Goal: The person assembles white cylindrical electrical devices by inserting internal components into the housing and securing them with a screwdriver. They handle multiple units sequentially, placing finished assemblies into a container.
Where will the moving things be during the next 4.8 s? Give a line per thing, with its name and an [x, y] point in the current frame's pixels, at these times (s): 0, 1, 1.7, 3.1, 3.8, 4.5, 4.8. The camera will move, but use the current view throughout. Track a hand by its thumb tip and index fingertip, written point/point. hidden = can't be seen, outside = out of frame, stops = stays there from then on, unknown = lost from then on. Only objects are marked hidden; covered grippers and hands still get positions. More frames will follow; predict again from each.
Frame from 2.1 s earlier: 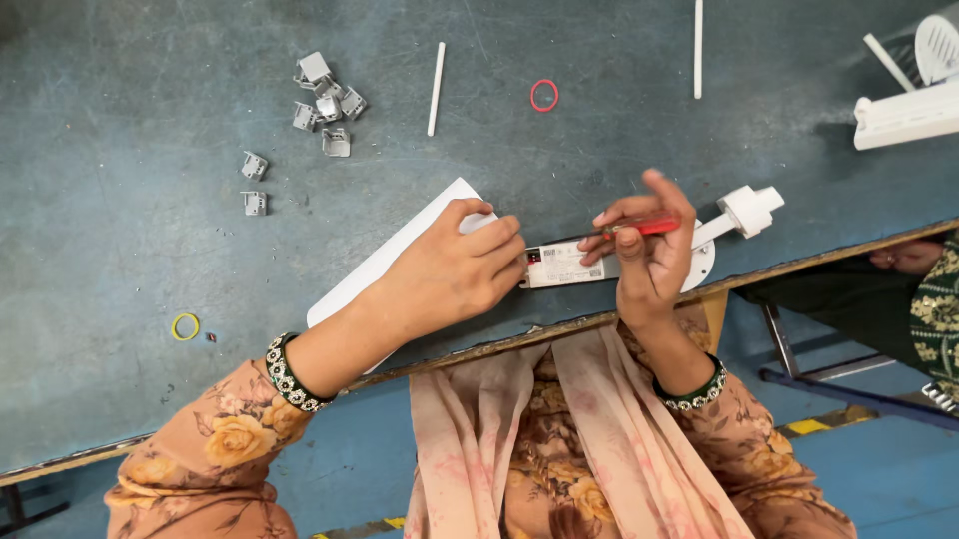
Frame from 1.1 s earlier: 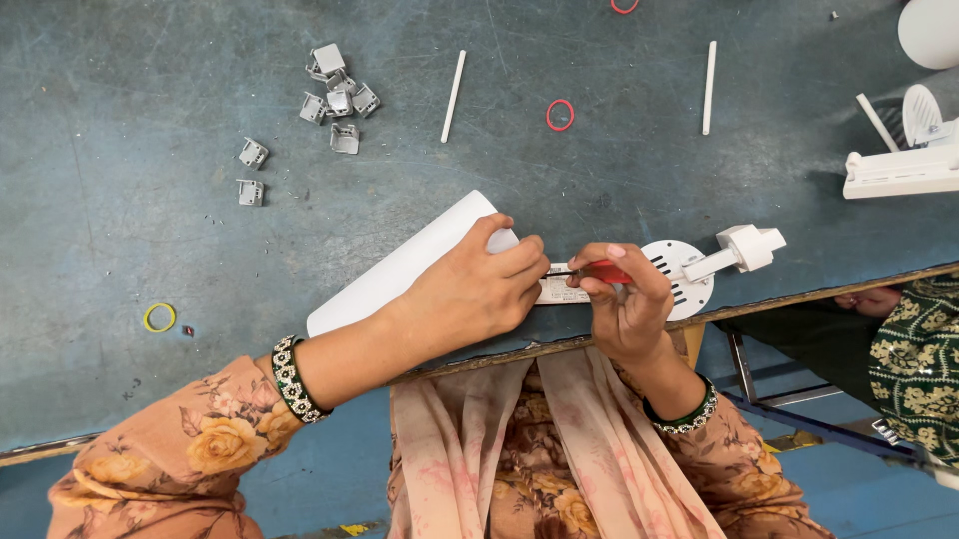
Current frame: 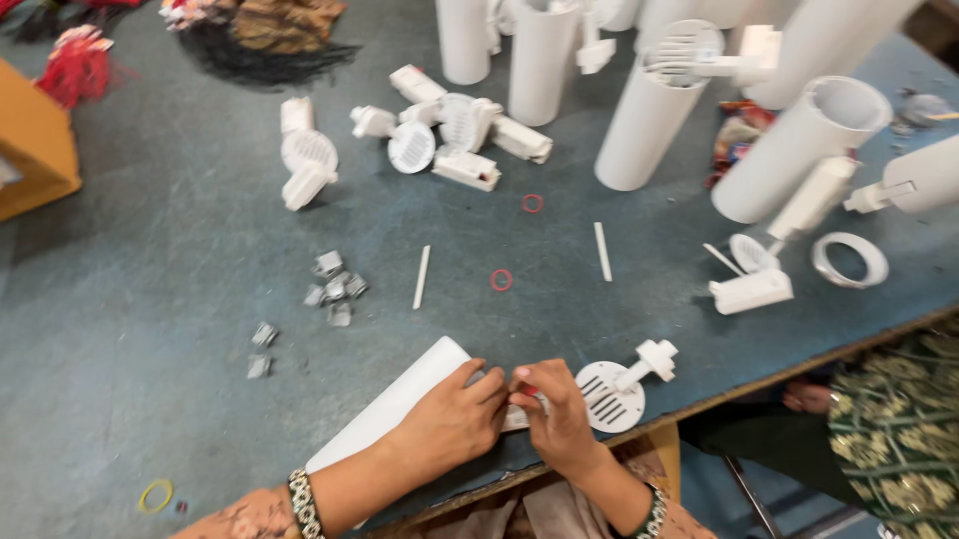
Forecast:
red-handled screwdriver: [529, 392] [513, 375] [536, 379] [525, 411] [541, 363] [522, 355] [496, 359]
white cylindrical housing: [393, 416] [406, 380] [377, 415] [383, 412] [399, 431] [374, 451] [370, 447]
left hand: [481, 425]/[487, 398] [478, 398]/[491, 379] [476, 403]/[473, 397] [477, 409]/[478, 408] [459, 387]/[465, 387] [455, 385]/[463, 368] [456, 387]/[463, 368]
right hand: [512, 391]/[522, 367] [507, 384]/[521, 360] [532, 392]/[552, 361] [515, 418]/[534, 397] [534, 371]/[549, 332] [492, 374]/[511, 341] [474, 385]/[485, 349]

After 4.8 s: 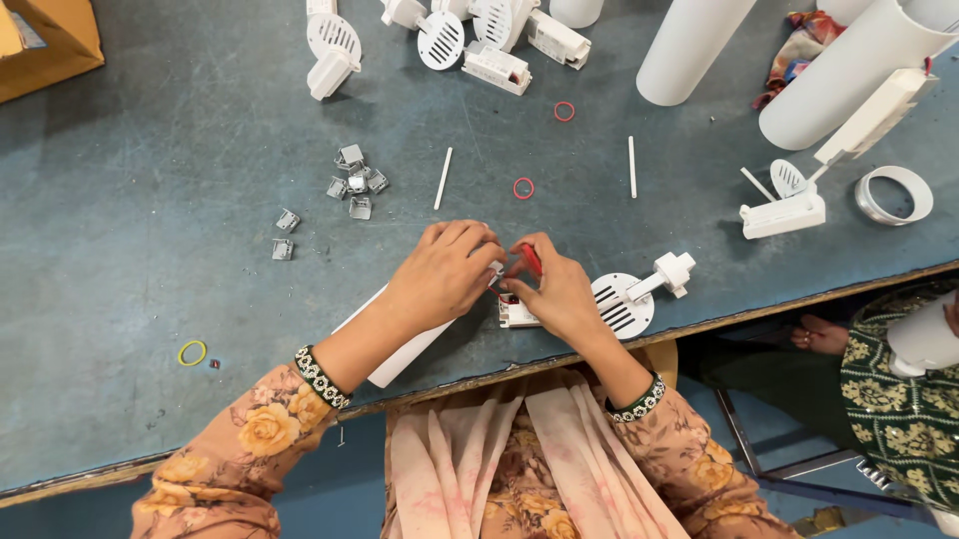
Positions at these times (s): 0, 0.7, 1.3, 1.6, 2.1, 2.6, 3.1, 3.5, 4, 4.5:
red-handled screwdriver: [529, 259] [536, 272] [551, 286] [561, 316] [567, 308] [572, 311] [569, 308] stops
white cylindrical housing: [408, 319] [404, 313] [427, 316] [427, 320] [427, 323] [430, 340] stops
left hand: [490, 276]/[498, 258] [505, 301]/[512, 285] [508, 285]/[514, 278] [498, 270]/[502, 268] [499, 283]/[504, 282] [506, 299]/[511, 297] [504, 288]/[510, 279] [503, 279]/[521, 277] [502, 285]/[518, 274] [515, 296]/[524, 271]
right hand: [505, 281]/[519, 248] [521, 287]/[523, 256] [528, 297]/[537, 268] [542, 343]/[550, 302] [551, 326]/[558, 287] [548, 325]/[558, 290] [548, 321]/[559, 286] [549, 319]/[560, 285] [549, 319]/[561, 286] [556, 318]/[570, 283]

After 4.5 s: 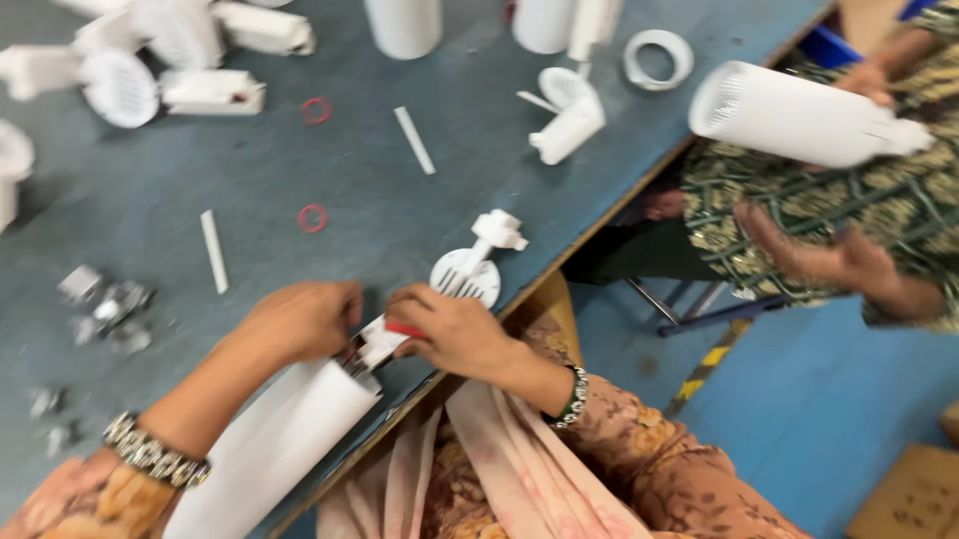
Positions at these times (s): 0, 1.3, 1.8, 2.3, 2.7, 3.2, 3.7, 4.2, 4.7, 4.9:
red-handled screwdriver: [405, 329] [427, 309] [423, 291] [383, 307] [374, 313] [383, 320] [409, 289] [385, 303] [404, 306] [397, 320]
white cylindrical housing: [277, 449] [287, 441] [285, 441] [296, 437] [290, 440] [285, 447] [284, 444] [299, 438] [286, 457] [300, 418]
left hand: [350, 350]/[347, 318] [345, 350]/[349, 327] [341, 345]/[348, 329] [351, 338]/[343, 331] [352, 338]/[345, 332] [347, 341]/[359, 319] [346, 346]/[341, 328] [352, 335]/[359, 315] [347, 344]/[347, 325] [342, 332]/[341, 321]
right hand: [400, 353]/[394, 312] [445, 285]/[430, 338] [440, 256]/[434, 316] [386, 273]/[390, 329] [381, 278]/[386, 331] [393, 284]/[395, 337] [424, 245]/[417, 306] [391, 263]/[391, 322] [417, 272]/[398, 325] [412, 285]/[387, 333]

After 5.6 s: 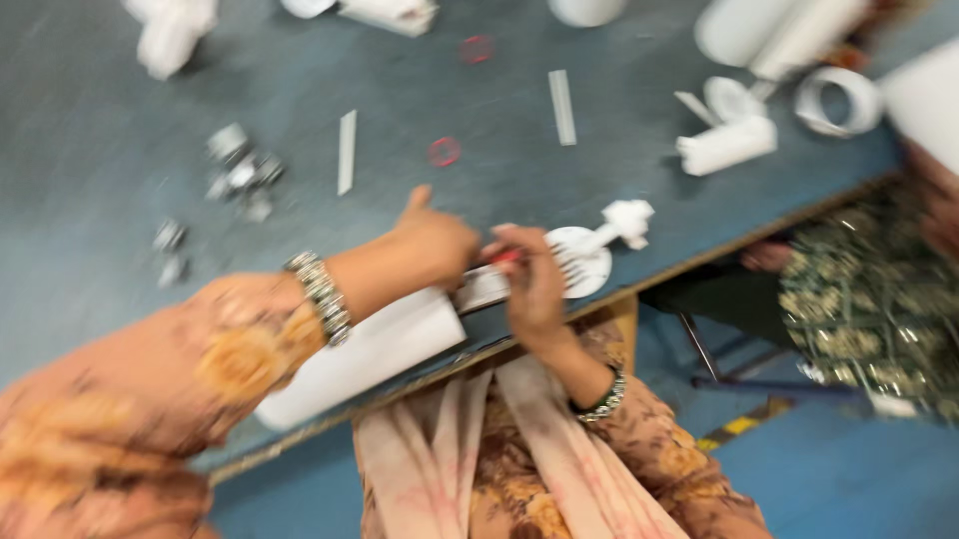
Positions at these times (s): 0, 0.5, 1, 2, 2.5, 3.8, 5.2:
red-handled screwdriver: [503, 259] [492, 265] [480, 272] [547, 222] [522, 298] [602, 303] hidden
white cylindrical housing: [364, 362] [378, 353] [376, 354] [370, 353] [364, 350] [392, 339] [453, 318]
white driver with vented cap and track adapter: [569, 264] [569, 264] [569, 264] [569, 264] [563, 261] [590, 266] [536, 258]
left hand: [435, 287]/[450, 276] [456, 290]/[455, 267] [453, 282]/[456, 275] [449, 292]/[444, 269] [440, 276]/[448, 261] [439, 383]/[430, 281] [486, 387]/[418, 262]
right hand: [505, 259]/[501, 232] [498, 271]/[514, 240] [483, 274]/[489, 252] [520, 235]/[519, 205] [495, 305]/[494, 259] [565, 297]/[568, 255] [506, 356]/[464, 270]

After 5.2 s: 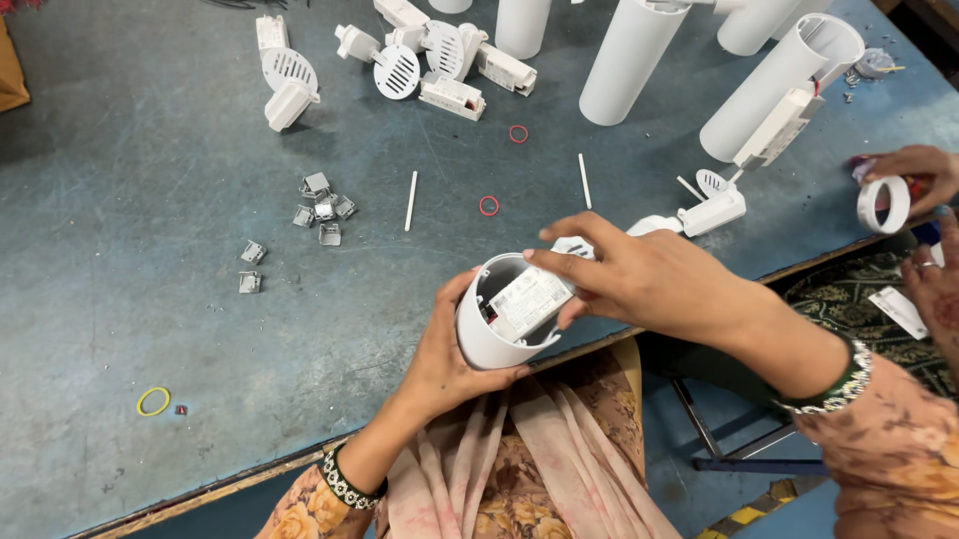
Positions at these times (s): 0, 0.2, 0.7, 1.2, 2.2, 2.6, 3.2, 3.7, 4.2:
white cylindrical housing: [502, 314] [500, 311] [483, 314] [487, 311] [519, 322] [496, 311] [499, 323] [607, 162] [663, 100]
white driver with vented cap and track adapter: [569, 265] [576, 266] [559, 267] [541, 262] [531, 284] [540, 270] [529, 305] [670, 93] [736, 30]
left hand: [528, 374]/[475, 269] [520, 371]/[465, 269] [504, 373]/[446, 277] [513, 369]/[454, 272] [549, 375]/[474, 280] [528, 361]/[455, 271] [518, 386]/[457, 282] [532, 360]/[481, 283] [512, 366]/[490, 319]
right hand: [554, 326]/[525, 255] [576, 298]/[561, 234] [681, 257]/[608, 235] [565, 256]/[575, 187] [527, 266]/[550, 209] [625, 206]/[590, 182] [487, 386]/[533, 271] [590, 167]/[665, 97] [649, 89]/[736, 46]

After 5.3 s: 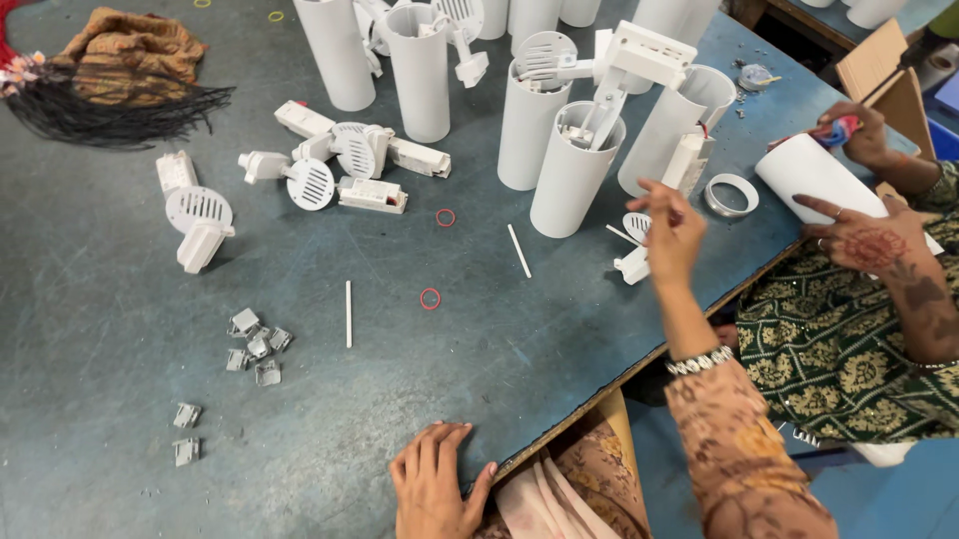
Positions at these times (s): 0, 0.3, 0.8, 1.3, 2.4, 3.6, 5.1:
red-handled screwdriver: hidden [686, 214] hidden hidden [710, 283] [736, 345] hidden
white cylindrical housing: [574, 172] [574, 172] [571, 184] [548, 98] [519, 113] stops
white driver with vented cap and track adapter: [608, 105] [608, 105] [601, 119] [557, 31] [535, 52] [535, 52] hidden
white cylindrical light with vented cap: [530, 127] [530, 127] [528, 139] [467, 111] [452, 132] stops
white cylindrical housing: [536, 18] [536, 18] [536, 18] [536, 18] [536, 18] [578, 462] [389, 428]
left hand: [492, 467]/[462, 427] [486, 331]/[480, 298] [528, 120]/[541, 96] [475, 102]/[474, 78] outside outside [310, 463]/[306, 434]
right hand: [651, 187]/[639, 181] [652, 198]/[657, 177] [575, 198]/[610, 162] [545, 89]/[574, 70] [695, 265]/[694, 264] [728, 325]/[717, 320] [474, 458]/[474, 441]

